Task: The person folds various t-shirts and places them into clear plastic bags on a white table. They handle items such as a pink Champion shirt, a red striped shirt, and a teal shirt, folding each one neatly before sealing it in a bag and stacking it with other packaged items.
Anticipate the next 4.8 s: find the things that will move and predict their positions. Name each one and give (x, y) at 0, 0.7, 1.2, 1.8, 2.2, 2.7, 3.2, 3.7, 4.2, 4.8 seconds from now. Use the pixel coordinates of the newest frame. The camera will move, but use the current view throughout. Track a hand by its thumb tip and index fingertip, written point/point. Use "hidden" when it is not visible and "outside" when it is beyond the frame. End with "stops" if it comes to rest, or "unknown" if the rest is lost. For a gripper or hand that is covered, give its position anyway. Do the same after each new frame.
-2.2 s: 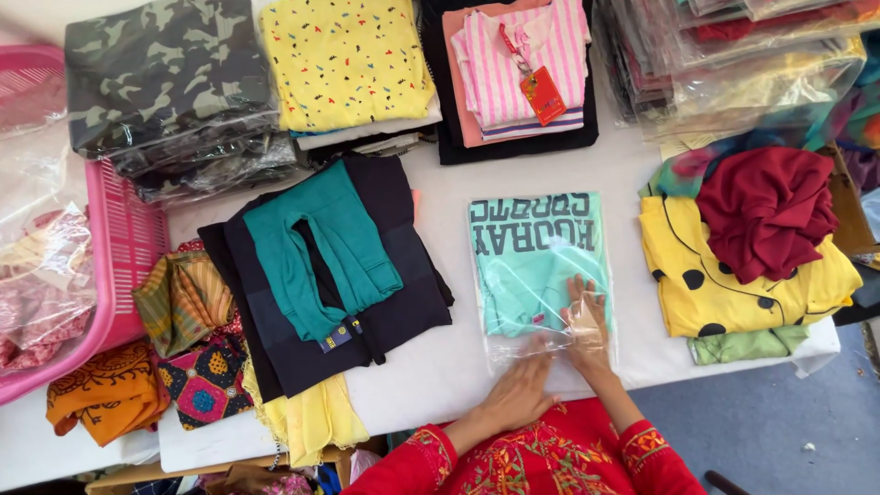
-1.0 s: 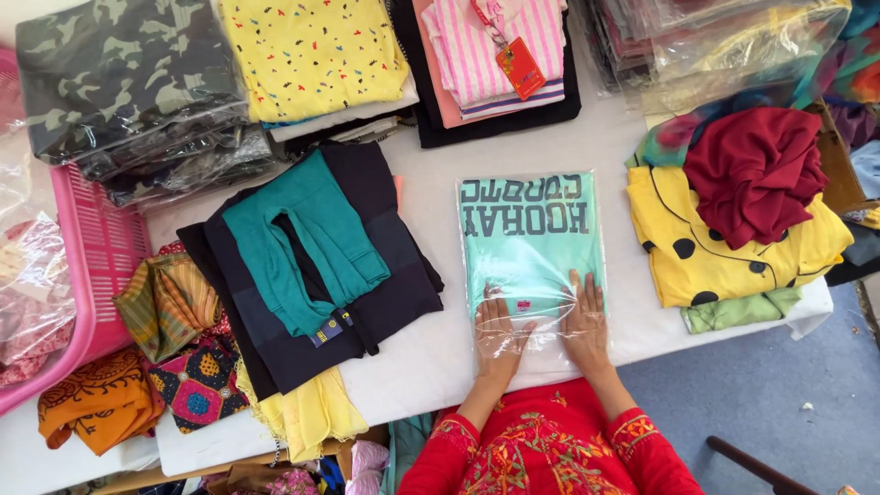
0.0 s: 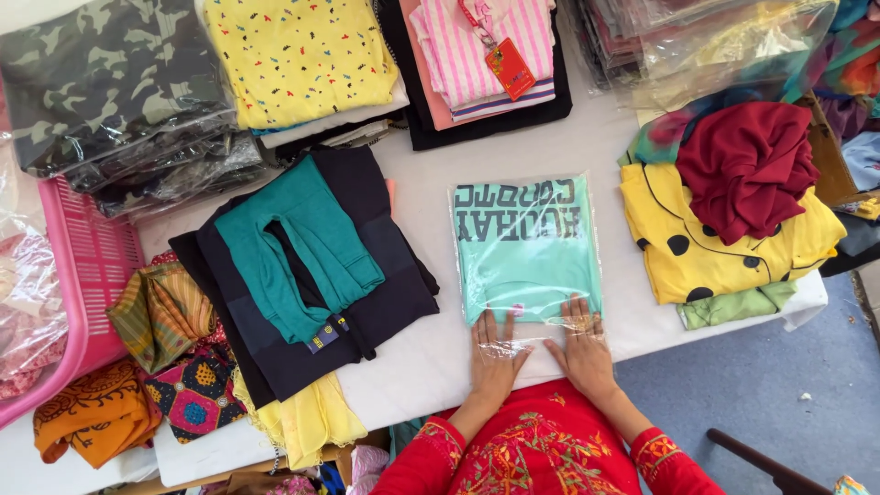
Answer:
mint green printed t-shirt in clear plastic bag: (527, 253) (531, 259) (529, 261) (542, 254) (534, 256) (535, 258) (535, 261) (537, 261) outside outside
left hand: (529, 348)/(506, 310) (487, 403)/(494, 391) (472, 345)/(469, 335) (476, 338)/(474, 327) (457, 334)/(466, 325) (510, 329)/(506, 293) (474, 309)/(455, 285) (482, 321)/(456, 291) (630, 74)/(604, 49) outside
right hand: (545, 341)/(568, 302) (590, 408)/(579, 390) (606, 342)/(602, 336) (631, 326)/(630, 316) (618, 331)/(614, 322) (565, 332)/(579, 296) (590, 324)/(621, 314) (608, 312)/(614, 286) outside outside

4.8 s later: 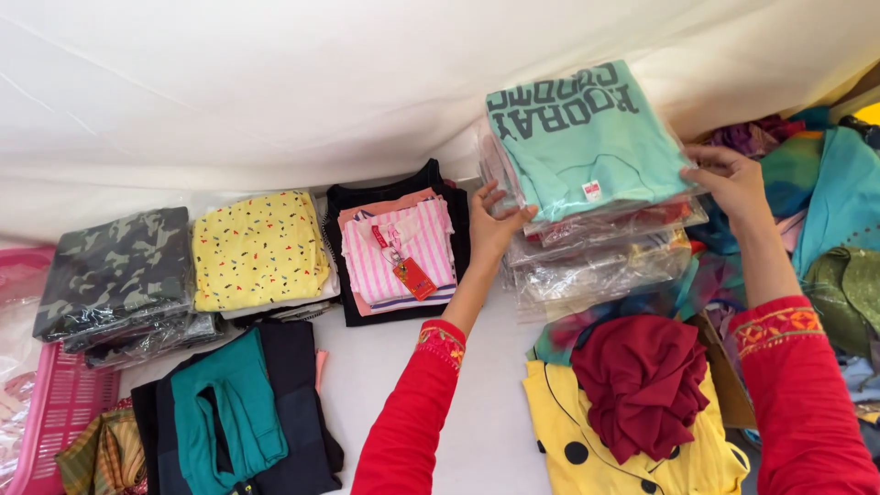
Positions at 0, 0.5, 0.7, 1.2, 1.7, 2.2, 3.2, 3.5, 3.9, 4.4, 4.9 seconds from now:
mint green printed t-shirt in clear plastic bag: (584, 143) (607, 134) stops
clear plastic bag: (16, 371) (16, 371) (16, 371) (16, 371) outside (15, 368) (203, 386) (360, 382) (402, 405) (435, 410) (434, 406)
left hand: (532, 212)/(497, 184) (406, 422)/(397, 408) (378, 475)/(373, 463) outside (21, 444)/outside (74, 429)/(18, 428) (274, 411)/(275, 388) (417, 471)/(418, 454) (382, 485)/(377, 452) outside (340, 453)/(340, 424)
right hand: (686, 168)/(692, 147) (603, 365)/(616, 341) (506, 408)/(506, 378) (395, 469)/(398, 414) (390, 472)/(398, 418) (395, 472)/(407, 419) (398, 446)/(411, 405) (415, 426)/(425, 388) (477, 437)/(463, 420) (435, 408)/(459, 357) (431, 412)/(407, 382)

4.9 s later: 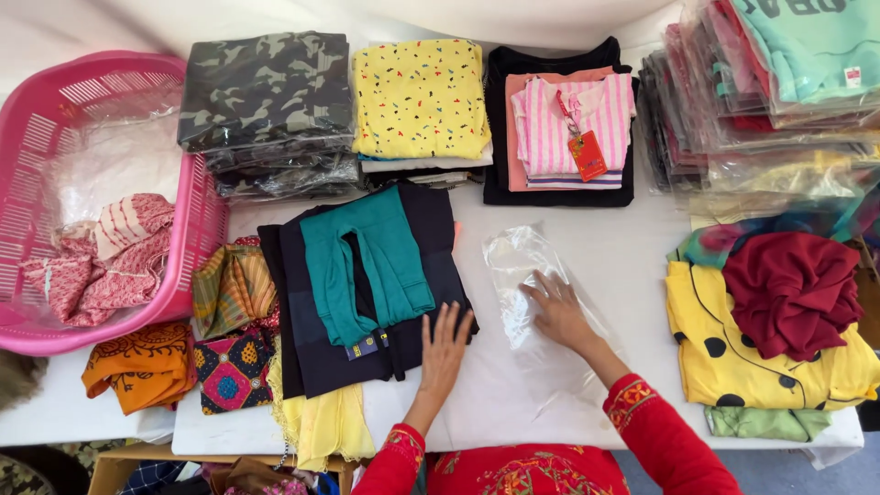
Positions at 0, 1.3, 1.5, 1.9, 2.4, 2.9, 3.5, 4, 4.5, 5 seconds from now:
clear plastic bag: (540, 313) (531, 328) (530, 333) (535, 347) (522, 313) (515, 311) (519, 312) (530, 321) (529, 314) (536, 311)
folded teal garment with tag: (366, 267) (366, 267) (366, 267) (366, 267) (366, 267) (366, 267) (366, 267) (366, 267) (370, 257) (362, 244)
left hand: (458, 339)/(468, 310) (522, 354)/(514, 317) (526, 355)/(514, 303) (496, 335)/(492, 307) (449, 315)/(457, 301) (486, 356)/(491, 311) (495, 352)/(495, 317) (342, 299)/(307, 303) (368, 273)/(321, 268) (393, 277)/(365, 255)
right hand: (543, 317)/(523, 285) (577, 274)/(554, 267) (570, 348)/(562, 308) (604, 364)/(572, 307) (536, 335)/(536, 281) (523, 333)/(523, 274) (591, 357)/(568, 342) (582, 354)/(570, 336) (589, 350)/(574, 333) (573, 361)/(577, 330)

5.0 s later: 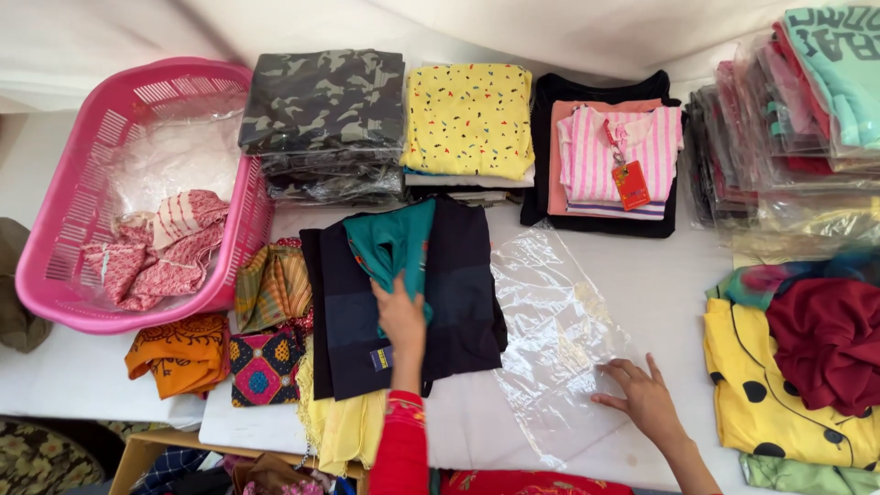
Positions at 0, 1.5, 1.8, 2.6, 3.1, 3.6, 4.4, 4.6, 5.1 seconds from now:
clear plastic bag: (561, 341) (542, 347) (560, 351) (568, 343) (570, 341) (566, 337) (588, 362) (599, 367) (549, 315)
folded teal garment with tag: (395, 258) (611, 366) (667, 428) (647, 447) (646, 410) (597, 382) (597, 401) (615, 410) (590, 379)
left hand: (419, 294)/(394, 270) (547, 385)/(535, 357) (559, 386)/(556, 349) (598, 409)/(618, 390) (598, 421)/(622, 399) (603, 422)/(626, 397) (657, 484)/(680, 457) outside/(709, 494) (632, 446)/(646, 413)
right hand: (595, 396)/(601, 365) (597, 377)/(627, 356) (662, 447)/(684, 412) (667, 491)/(654, 442) (650, 454)/(650, 408) (612, 431)/(612, 392) (628, 462)/(632, 439) (641, 479)/(652, 445) (604, 419)/(610, 390)

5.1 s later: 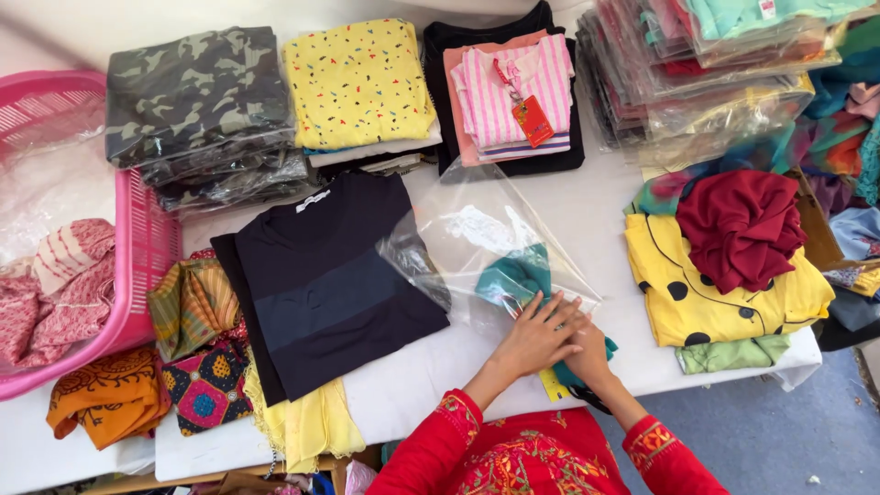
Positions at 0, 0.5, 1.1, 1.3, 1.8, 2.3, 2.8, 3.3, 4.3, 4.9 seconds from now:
clear plastic bag: (484, 250) (462, 250) (495, 266) (499, 273) (495, 277) (498, 276) (509, 276) (520, 290) (523, 290) (521, 280)
folded teal garment with tag: (536, 302) (524, 308) (505, 291) (500, 292) (499, 291) (492, 257) (504, 251) (515, 263) stops
left hand: (579, 350)/(587, 318) (460, 308)/(480, 291) (490, 323)/(518, 317) (481, 321)/(521, 319) (482, 322)/(518, 318) (489, 324)/(522, 324) (448, 362)/(455, 351) (516, 396)/(508, 346) (520, 378)/(531, 364) (518, 379)/(532, 364)
right hand: (557, 336)/(557, 308) (528, 318)/(536, 290) (505, 316)/(529, 275) (513, 314)/(522, 274) (472, 323)/(479, 278) (470, 297)/(480, 246) (491, 331)/(481, 298) (568, 390)/(566, 351) (550, 391)/(533, 370) (539, 371)/(532, 348)

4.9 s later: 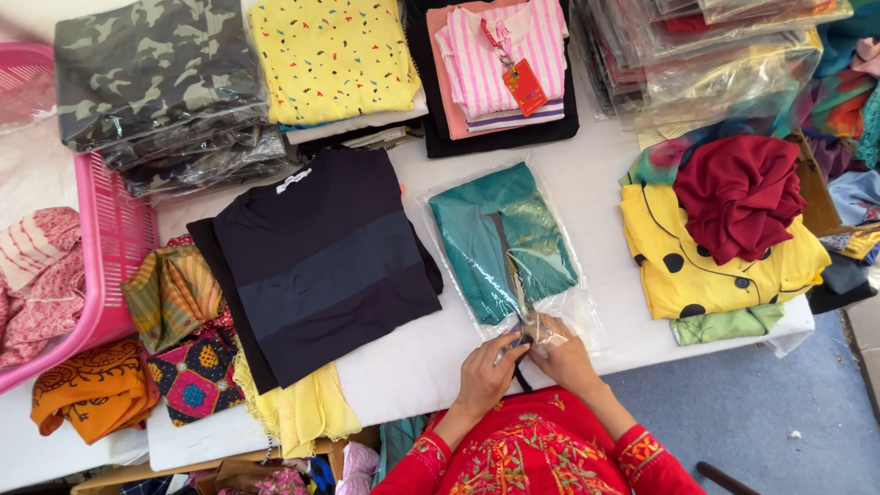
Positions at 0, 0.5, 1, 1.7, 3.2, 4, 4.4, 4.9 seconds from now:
left hand: (510, 359)/(523, 345) (508, 359)/(522, 345) (509, 358)/(523, 346) (514, 362)/(525, 351) (512, 367)/(508, 332) (492, 359)/(504, 339) (501, 350)/(508, 335) (515, 343)/(522, 331)
right hand: (530, 350)/(523, 327) (524, 343)/(515, 323) (524, 346)/(520, 329) (522, 358)/(526, 330) (524, 376)/(509, 354) (541, 375)/(528, 359) (501, 376)/(501, 347) (511, 376)/(508, 356)

